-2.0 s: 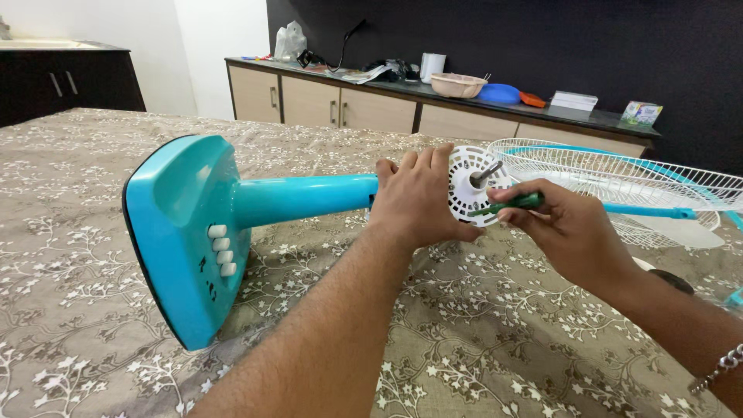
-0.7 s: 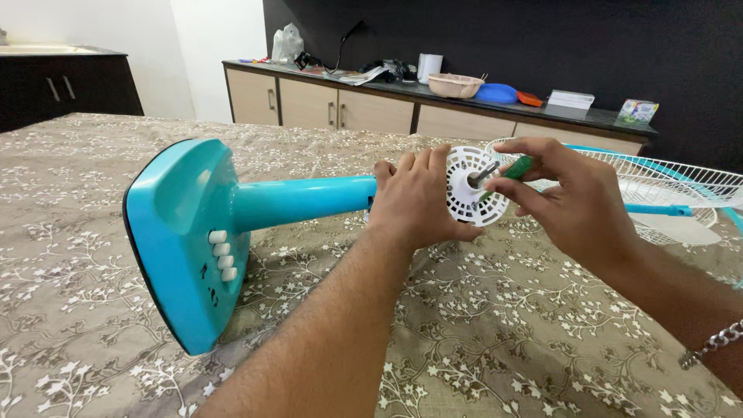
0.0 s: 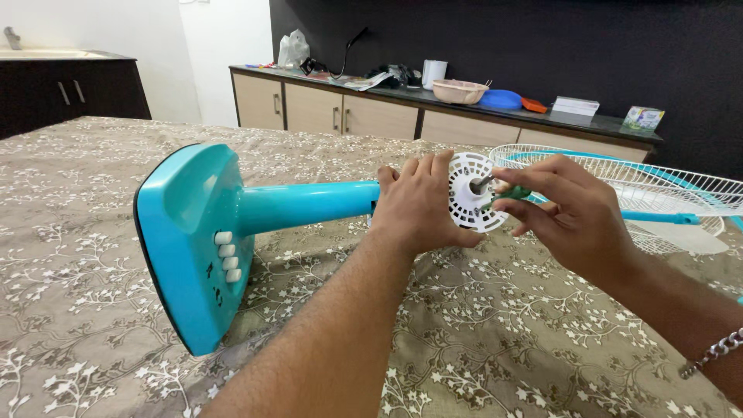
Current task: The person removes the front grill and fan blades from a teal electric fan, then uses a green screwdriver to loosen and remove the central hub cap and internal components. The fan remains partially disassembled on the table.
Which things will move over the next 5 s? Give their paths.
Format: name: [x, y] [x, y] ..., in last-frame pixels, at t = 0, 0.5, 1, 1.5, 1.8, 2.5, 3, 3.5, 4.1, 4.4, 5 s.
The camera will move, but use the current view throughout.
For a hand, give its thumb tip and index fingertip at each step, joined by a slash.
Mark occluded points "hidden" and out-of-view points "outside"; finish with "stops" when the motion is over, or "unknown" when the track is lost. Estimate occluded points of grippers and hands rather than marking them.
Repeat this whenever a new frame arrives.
green screwdriver: [509, 195] [508, 197] [509, 201] [505, 196] [505, 199] [504, 208] [499, 213] [506, 203] [505, 208] [499, 207] [507, 207]
right hand: [505, 206]/[496, 178] [516, 208]/[511, 185] [524, 212]/[515, 183] [513, 201]/[507, 170] [513, 210]/[507, 173] [513, 220]/[506, 191] [506, 229]/[498, 201] [517, 214]/[515, 183] [510, 219]/[503, 191] [510, 213]/[505, 193] [518, 219]/[508, 192]

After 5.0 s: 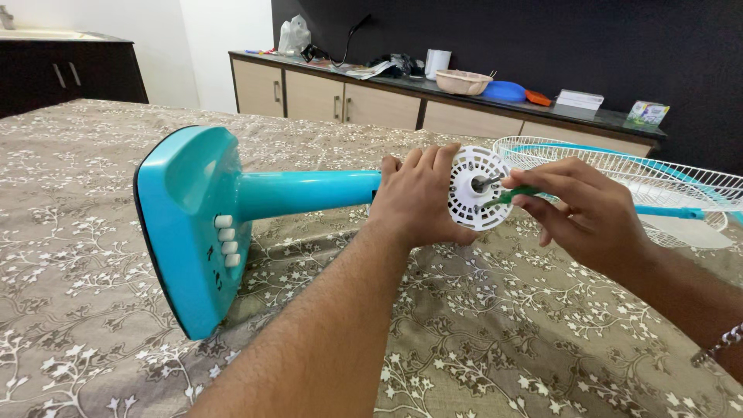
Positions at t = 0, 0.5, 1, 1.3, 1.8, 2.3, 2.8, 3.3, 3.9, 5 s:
right hand: [521, 208]/[511, 182] [516, 208]/[507, 177] [521, 209]/[518, 174] [516, 209]/[518, 180] [517, 212]/[520, 190] [518, 209]/[524, 184] [522, 207]/[522, 189] [518, 213]/[517, 185] [517, 210]/[523, 184] [541, 203]/[552, 191]

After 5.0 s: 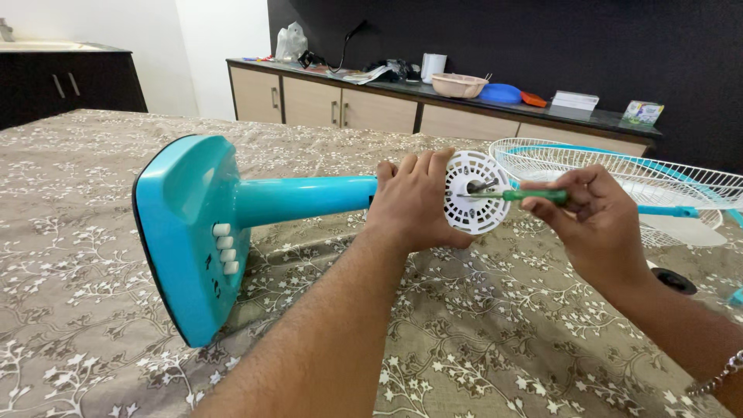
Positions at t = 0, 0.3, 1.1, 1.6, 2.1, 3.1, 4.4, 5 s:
green screwdriver: [517, 195] [500, 246] [503, 266] [500, 258] [477, 243] [494, 226] [529, 287] [547, 246]
right hand: [537, 203]/[547, 191] [514, 257]/[516, 249] [505, 246]/[486, 265] [497, 238]/[478, 252] [485, 241]/[469, 259] [473, 236]/[486, 232] [525, 306]/[515, 286] [580, 233]/[575, 231]

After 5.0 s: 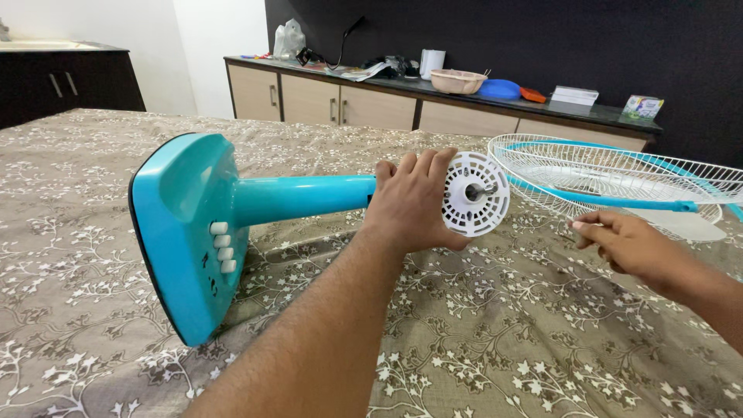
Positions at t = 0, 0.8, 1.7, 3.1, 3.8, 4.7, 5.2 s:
green screwdriver: [545, 245] [576, 174] [536, 201] [530, 187] [520, 194] [524, 191] [525, 190]
right hand: [579, 232]/[574, 229] [575, 177]/[583, 167] [535, 211]/[556, 193] [520, 196]/[547, 164] [524, 207]/[521, 180] [529, 196]/[529, 172] [534, 194]/[535, 171]

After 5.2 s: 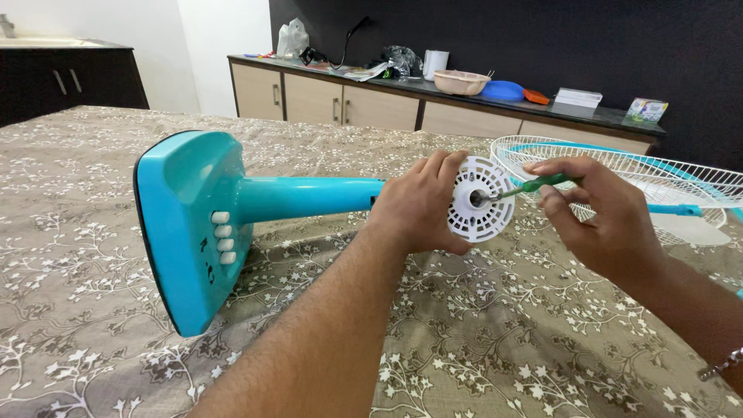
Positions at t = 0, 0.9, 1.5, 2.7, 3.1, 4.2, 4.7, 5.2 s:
green screwdriver: [529, 187] [521, 187] [544, 210] [530, 208] [526, 207] [527, 183] [546, 168] [521, 174]
right hand: [539, 191]/[539, 168] [536, 195]/[525, 175] [547, 226]/[563, 216] [525, 213]/[527, 214] [514, 207]/[517, 214] [520, 200]/[513, 169] [541, 175]/[537, 165] [518, 182]/[521, 167]

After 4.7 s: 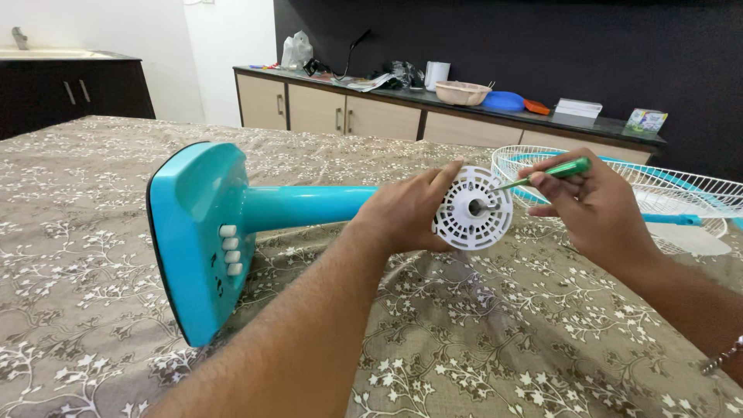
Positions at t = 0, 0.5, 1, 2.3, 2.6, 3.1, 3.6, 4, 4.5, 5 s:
green screwdriver: [543, 175] [518, 181] [520, 180] [496, 181] [497, 179] [493, 189] [504, 178] [503, 181] stops
right hand: [538, 182]/[534, 172] [516, 189]/[518, 174] [514, 189]/[520, 173] [502, 193]/[490, 165] [506, 188]/[498, 166] [507, 203]/[502, 184] [511, 188]/[504, 169] [514, 191]/[503, 167] [516, 195]/[512, 172] [508, 199]/[509, 176]

